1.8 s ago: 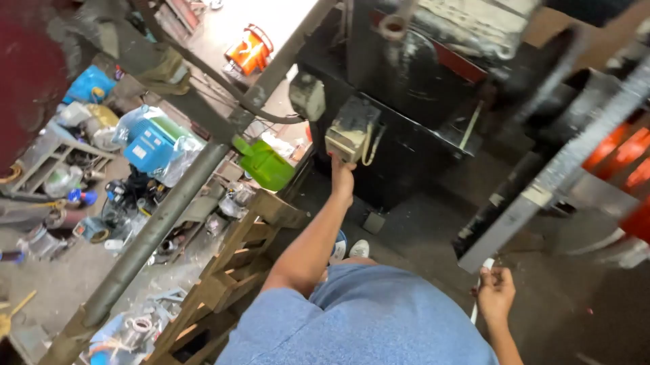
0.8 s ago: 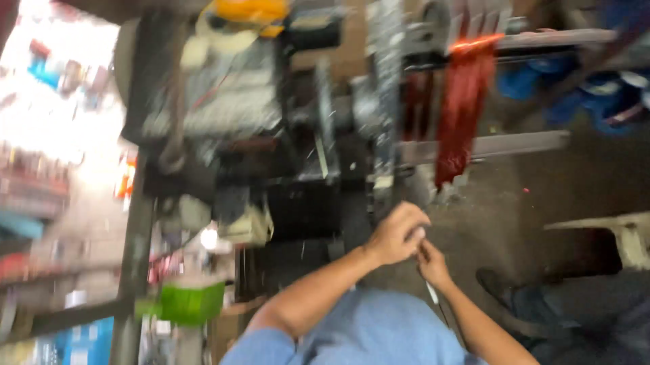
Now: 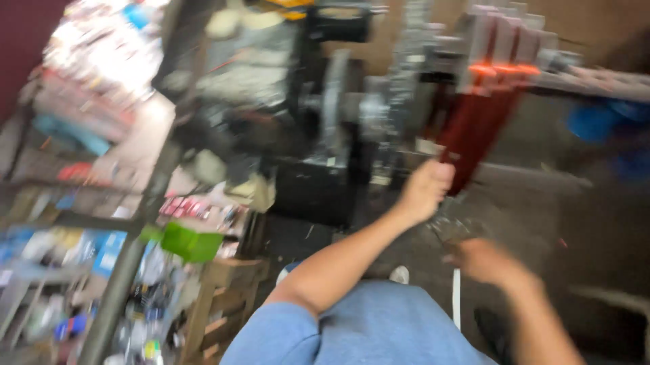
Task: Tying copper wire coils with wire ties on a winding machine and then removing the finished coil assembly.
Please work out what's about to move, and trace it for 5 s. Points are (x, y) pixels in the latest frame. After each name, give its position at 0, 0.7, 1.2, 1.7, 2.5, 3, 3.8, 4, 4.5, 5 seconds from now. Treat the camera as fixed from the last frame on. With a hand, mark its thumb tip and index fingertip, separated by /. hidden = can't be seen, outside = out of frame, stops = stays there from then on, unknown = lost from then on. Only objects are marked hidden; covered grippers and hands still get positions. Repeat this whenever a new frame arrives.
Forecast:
copper coils on winding former: (479, 106) (521, 97) (533, 77) (493, 123) (479, 96) (481, 94) (479, 94) (483, 91) (489, 87) (480, 96)
long copper feed wire: (439, 235) (451, 242) stops
short copper wire tie: hidden hidden hidden hidden (459, 160) (447, 161) (448, 160) (455, 159) (432, 160) (445, 156)
left hand: (445, 172)/(445, 177) (445, 158)/(447, 147) (466, 170)/(455, 170) (476, 148)/(485, 166) (440, 163)/(447, 144) (441, 165)/(444, 138) (443, 160)/(450, 151) (453, 163)/(450, 151) (446, 169)/(436, 153) (448, 167)/(454, 144)
right hand: (448, 255)/(452, 257) (246, 90)/(234, 63) (251, 60)/(231, 48) (243, 59)/(246, 49) (469, 163)/(467, 157) (453, 161)/(450, 154) (461, 164)/(463, 169) (469, 159)/(483, 171) (434, 142)/(447, 139) (461, 157)/(469, 143)

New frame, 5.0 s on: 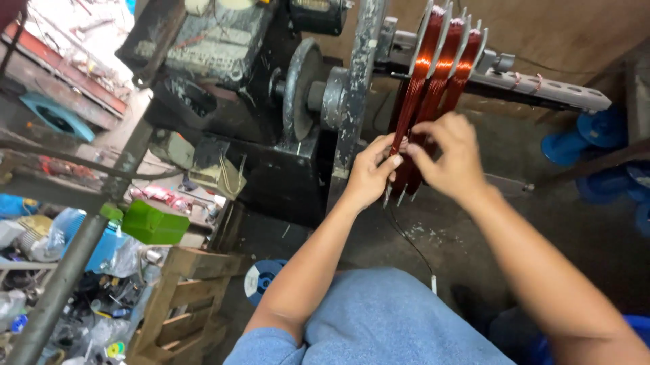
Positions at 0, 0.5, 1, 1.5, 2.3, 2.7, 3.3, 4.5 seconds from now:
yellow and black pliers: hidden hidden hidden hidden outside (327, 92) (431, 240) (391, 229)
copper coils on winding former: (435, 93) (433, 89) (434, 89) (435, 89) (419, 123) stops
long copper feed wire: (409, 242) (409, 242) (409, 242) (409, 242) hidden hidden (375, 264) (384, 277)
left hand: (400, 157)/(406, 135) (396, 156)/(395, 138) (392, 157)/(395, 143) (396, 158)/(399, 147) (381, 191)/(377, 183) (382, 232)/(398, 217) (371, 207)/(379, 215) (375, 234)/(381, 238)
right hand: (410, 146)/(416, 133) (395, 133)/(400, 134) (402, 145)/(399, 141) (398, 139)/(397, 137) outside unknown

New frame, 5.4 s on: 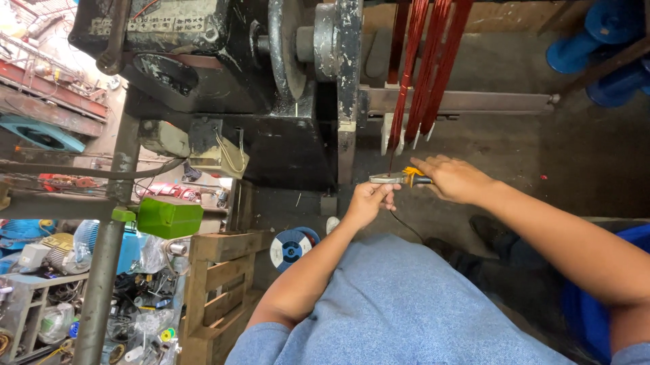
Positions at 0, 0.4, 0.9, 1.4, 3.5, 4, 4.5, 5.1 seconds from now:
yellow and black pliers: (406, 177) (411, 181) (365, 215) outside outside stops
long copper feed wire: (405, 225) (404, 226) (351, 225) (313, 203) hidden hidden hidden hidden
left hand: (391, 184)/(399, 187) (393, 187)/(400, 189) (332, 196)/(339, 193) (300, 169)/(313, 169) unknown
right hand: (421, 187)/(418, 166) (430, 196)/(427, 186) (388, 237)/(373, 222) outside unknown

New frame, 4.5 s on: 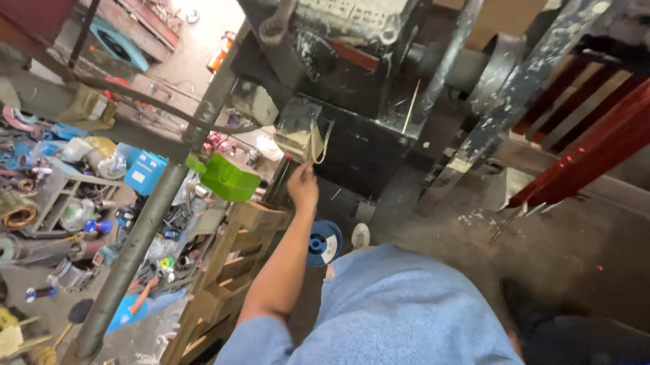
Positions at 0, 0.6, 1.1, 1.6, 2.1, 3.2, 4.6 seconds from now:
short copper wire tie: hidden hidden (640, 139) (613, 154) (616, 148) (630, 141) (607, 145)
left hand: (309, 168)/(309, 161) (322, 175)/(319, 161) outside/(645, 179) (610, 166)/(595, 140) (615, 166)/(627, 139) (618, 159)/(623, 148) (608, 156)/(598, 143)
right hand: (487, 339)/(482, 339) outside (641, 132)/(638, 131) (608, 144)/(602, 147) (612, 156)/(612, 153) outside (624, 137)/(631, 137)

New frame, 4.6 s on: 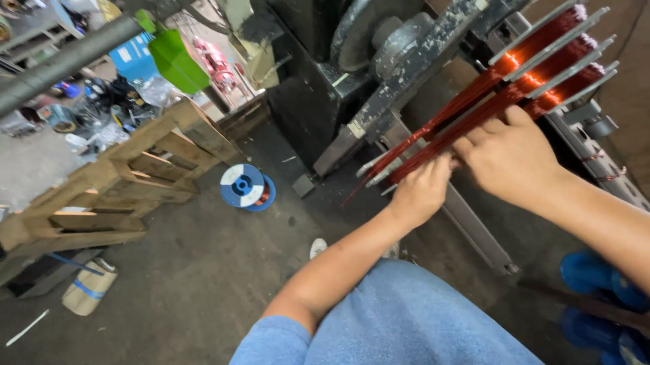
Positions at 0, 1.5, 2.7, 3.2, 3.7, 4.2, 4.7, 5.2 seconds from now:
short copper wire tie: hidden hidden (438, 154) (434, 158) (427, 147) (439, 154) (439, 134) (448, 142)
left hand: (452, 167)/(451, 154) (421, 210)/(428, 177) (429, 157)/(446, 136) (428, 170)/(439, 136) (426, 173)/(439, 143) (433, 155)/(433, 141) (433, 151)/(434, 140) (432, 153)/(442, 136)
right hand: (463, 149)/(468, 152) (367, 29)/(386, 35) (448, 172)/(444, 151) (441, 163)/(439, 157) (428, 148)/(440, 161) (464, 167)/(449, 157) (451, 114)/(465, 141) (460, 137)/(477, 129)

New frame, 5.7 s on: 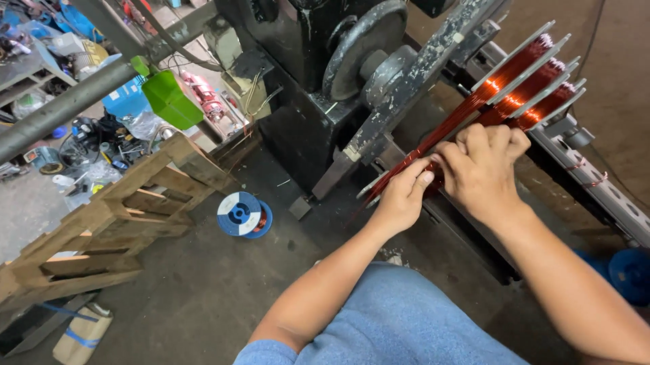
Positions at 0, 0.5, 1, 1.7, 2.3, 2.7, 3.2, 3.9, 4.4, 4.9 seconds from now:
yellow and black pliers: hidden hidden hidden hidden outside outside outside outside (309, 126) (307, 124)
length of scrap copper wire: (246, 142) (246, 142) (246, 142) (246, 122) (217, 76) (252, 111) (271, 70) (239, 46) (255, 40) (271, 65)
left hand: (428, 174)/(436, 156) (423, 175)/(430, 163) (426, 178)/(427, 160) (248, 128)/(255, 125) (230, 93)/(237, 91) (250, 122)/(266, 132) (267, 100)/(280, 100) (243, 78)/(252, 69) (247, 82)/(291, 59) (257, 103)/(308, 82)
right hand: (434, 148)/(445, 149) (444, 165)/(433, 156) (450, 172)/(441, 160) (343, 102)/(336, 74) (231, 82)/(223, 67) (295, 106)/(269, 113) outside outside (303, 149)/(307, 151) (299, 143)/(309, 147)

